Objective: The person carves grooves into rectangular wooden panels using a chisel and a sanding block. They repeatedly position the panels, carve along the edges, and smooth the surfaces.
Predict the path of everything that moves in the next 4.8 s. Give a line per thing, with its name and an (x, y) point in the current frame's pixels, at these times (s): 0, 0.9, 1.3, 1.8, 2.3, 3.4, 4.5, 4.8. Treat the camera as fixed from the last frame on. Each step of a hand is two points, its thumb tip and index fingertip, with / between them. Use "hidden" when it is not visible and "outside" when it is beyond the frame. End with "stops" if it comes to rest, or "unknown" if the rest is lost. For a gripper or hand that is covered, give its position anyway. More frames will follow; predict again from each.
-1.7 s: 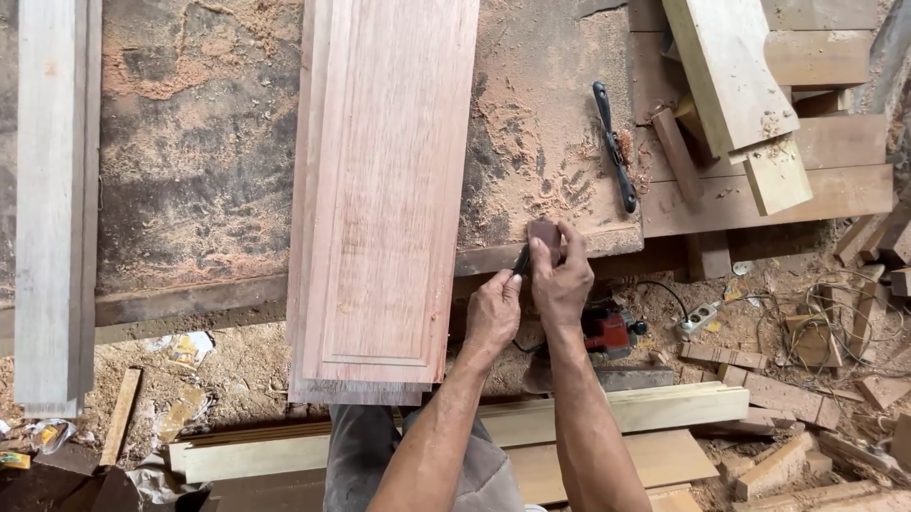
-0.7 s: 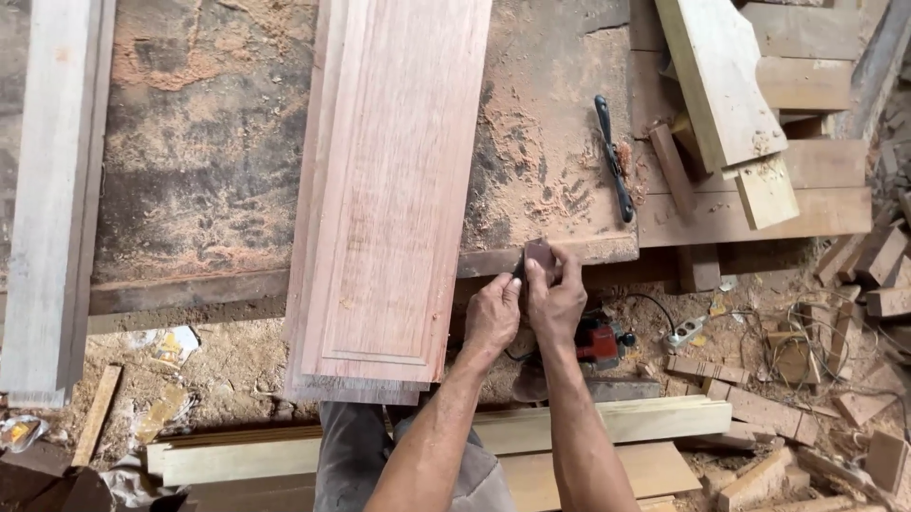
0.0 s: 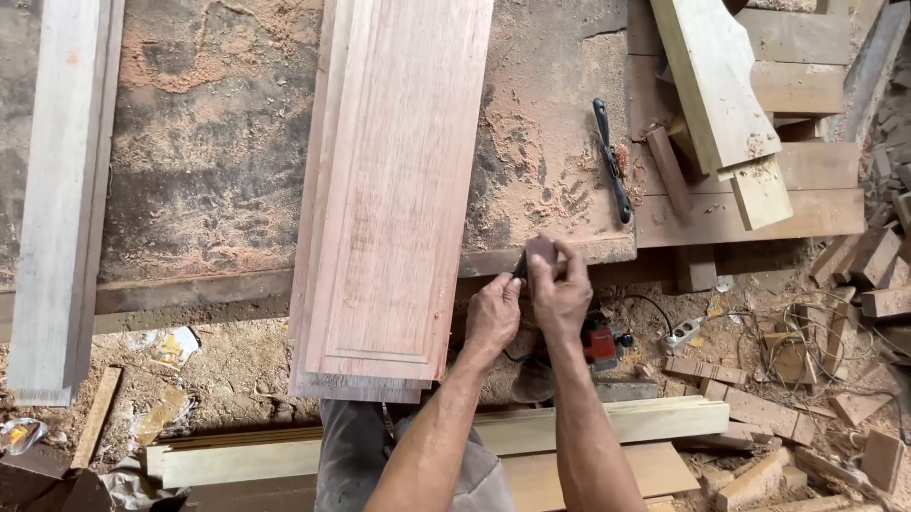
chisel with yellow and black handle: (515, 277) (520, 353) (522, 360) hidden hidden (442, 469) (437, 463) (439, 434)
maroon sandpaper piece: (542, 256) (558, 231) stops
left hand: (516, 284)/(525, 289) (535, 320)/(541, 346) (539, 329)/(538, 347) unknown
right hand: (536, 257)/(556, 244) (546, 301)/(540, 286) (555, 312)/(556, 299) (611, 368)/(615, 373) (615, 461)/(628, 464) outside/(453, 480) (426, 509)/(448, 473) (428, 485)/(452, 445)

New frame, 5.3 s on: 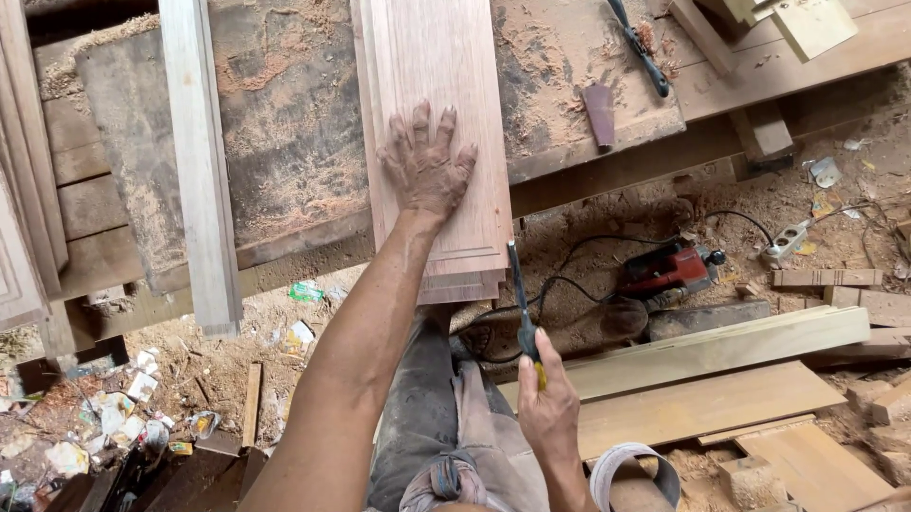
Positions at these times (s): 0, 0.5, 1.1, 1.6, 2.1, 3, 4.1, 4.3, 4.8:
pinkish rectangular wooden panel: (437, 88) (437, 88) (437, 88) (437, 88) (435, 86) (377, 68) (425, 83) (432, 100) (436, 102)
chisel with yellow and black handle: (525, 324) (527, 326) (524, 284) (551, 252) (565, 303) (553, 286) (577, 281) (567, 279) (535, 277)
left hand: (474, 149)/(453, 110) (474, 152)/(451, 110) (473, 152)/(450, 111) (470, 151)/(451, 116) (510, 143)/(452, 94) (400, 75)/(361, 32) (483, 46)/(422, 23) (515, 90)/(456, 47) (463, 108)/(408, 82)
right hand: (526, 365)/(540, 331) (527, 364)/(539, 329) (526, 324)/(536, 290) (535, 291)/(561, 258) (545, 341)/(557, 319) (546, 310)/(541, 305) (567, 312)/(569, 298) (560, 321)/(564, 299) (541, 325)/(554, 290)

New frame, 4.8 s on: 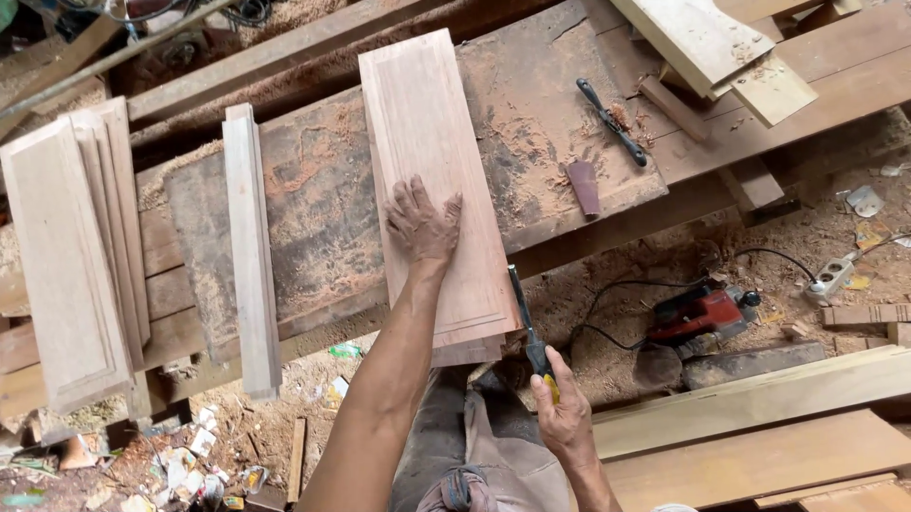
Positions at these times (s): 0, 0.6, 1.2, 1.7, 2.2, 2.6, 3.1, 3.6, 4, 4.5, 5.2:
chisel with yellow and black handle: (532, 337) (529, 325) (539, 336) (537, 337) (535, 328) (554, 181) (548, 163) stops
black metal spokeshave: (612, 121) (612, 121) (612, 121) (612, 121) (612, 121) (612, 121) (606, 112) (599, 190) (520, 305) (501, 285) (485, 169)
left hand: (458, 195)/(412, 178) (459, 197)/(418, 176) (461, 199)/(417, 175) (464, 198)/(420, 175) (465, 199)/(421, 176) (463, 196)/(425, 177) (463, 195)/(421, 175) (457, 198)/(419, 179) (452, 203)/(422, 188) (439, 195)/(418, 178) (436, 193)/(420, 179)
right hand: (537, 384)/(548, 350) (535, 367)/(541, 334) (543, 378)/(551, 344) (542, 379)/(550, 345) (541, 366)/(548, 333) (552, 211)/(563, 202) (610, 140)/(617, 121) (604, 197)/(597, 197) (523, 315)/(516, 295) (509, 297)/(501, 279) (485, 176)/(482, 171)

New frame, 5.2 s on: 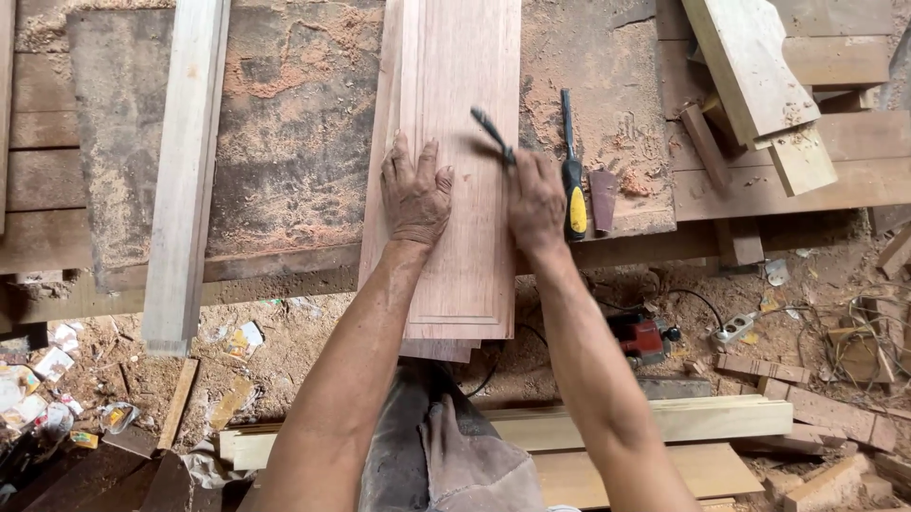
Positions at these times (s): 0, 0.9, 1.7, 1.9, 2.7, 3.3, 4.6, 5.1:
black metal spokeshave: (512, 156) (499, 266) (569, 61) (537, 213) (496, 283) (534, 130) (503, 204) (574, 70)
right hand: (512, 166)/(508, 158) (497, 279)/(501, 262) (565, 78)/(561, 76) (538, 223)/(534, 207) (498, 298)/(499, 276) (537, 146)/(532, 135) (498, 216)/(503, 199) (572, 81)/(568, 73)

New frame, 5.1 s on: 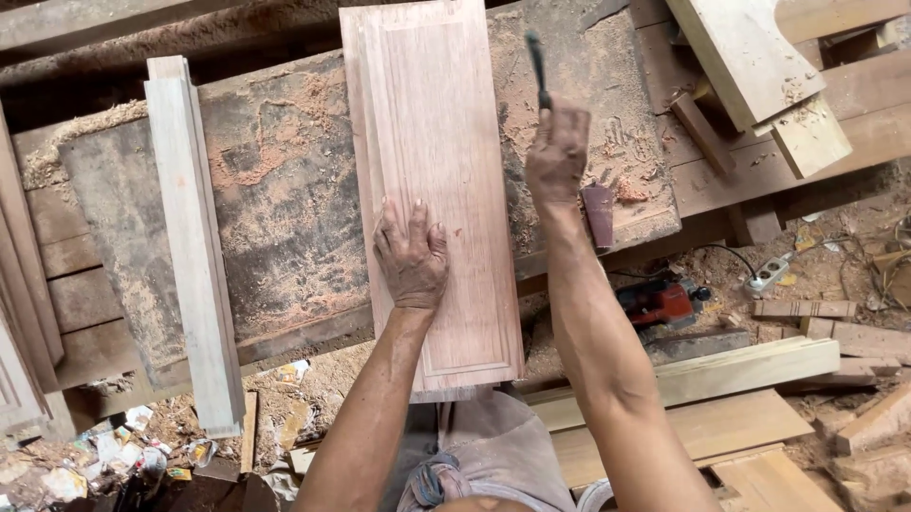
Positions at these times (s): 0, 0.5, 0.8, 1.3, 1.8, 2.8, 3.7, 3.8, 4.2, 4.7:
pinkish rectangular wooden panel: (438, 192) (437, 197) (445, 206) (405, 216) (377, 231) (392, 285) (402, 282) (407, 289) (441, 299) (445, 288)
black metal spokeshave: (547, 102) (534, 340) (545, 350) (483, 373) (445, 391) (626, 385) (577, 334) (568, 318) (519, 254) (505, 237)
left hand: (436, 221)/(420, 199) (429, 228)/(414, 205) (420, 226)/(409, 205) (384, 251)/(396, 235) (382, 255)/(377, 227) (424, 326)/(420, 332) (385, 263)/(353, 277) (387, 269)/(358, 287) (419, 296)/(385, 291) (448, 228)/(424, 199)
right hand: (546, 116)/(541, 105) (518, 353)/(523, 343) (515, 367)/(531, 355) (457, 401)/(462, 375) (436, 418)/(427, 389) (619, 392)/(611, 381) (583, 339)/(576, 326) (573, 326)/(569, 310) (514, 270)/(519, 247) (511, 252)/(510, 229)

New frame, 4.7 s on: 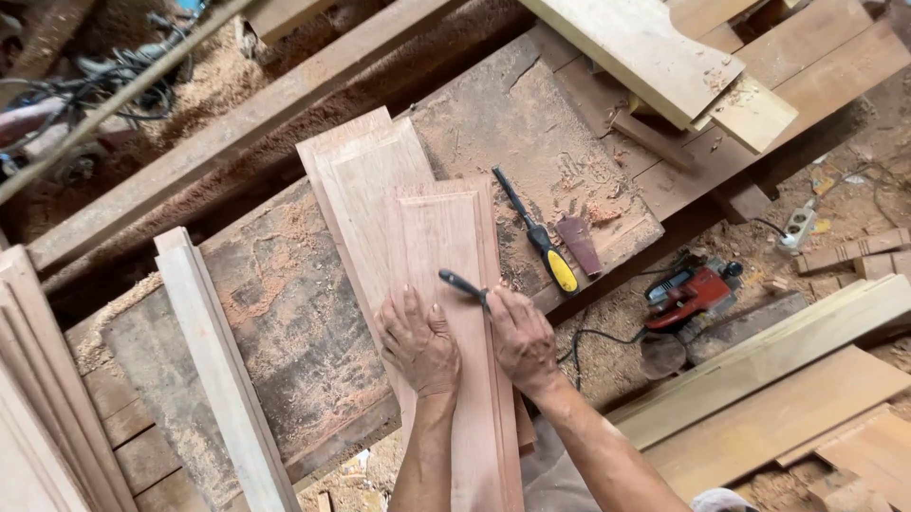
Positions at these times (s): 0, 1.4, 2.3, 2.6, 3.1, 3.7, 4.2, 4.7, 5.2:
black metal spokeshave: (487, 300) (491, 318) (510, 197) (502, 372) (483, 298) (505, 143) (476, 220) (485, 200) (481, 218)
left hand: (433, 307)/(405, 287) (433, 303)/(403, 286) (433, 305)/(408, 288) (433, 304)/(407, 286) (432, 303)/(407, 287) (431, 302)/(407, 286) (431, 301)/(404, 285) (429, 301)/(402, 283) (491, 285)/(416, 252)
right hand: (496, 312)/(489, 292) (490, 330)/(492, 306) (507, 220)/(506, 204) (502, 386)/(498, 364) (483, 312)/(483, 292) (505, 161)/(506, 145) (479, 235)/(479, 214) (491, 202)/(487, 188) (483, 229)/(482, 210)

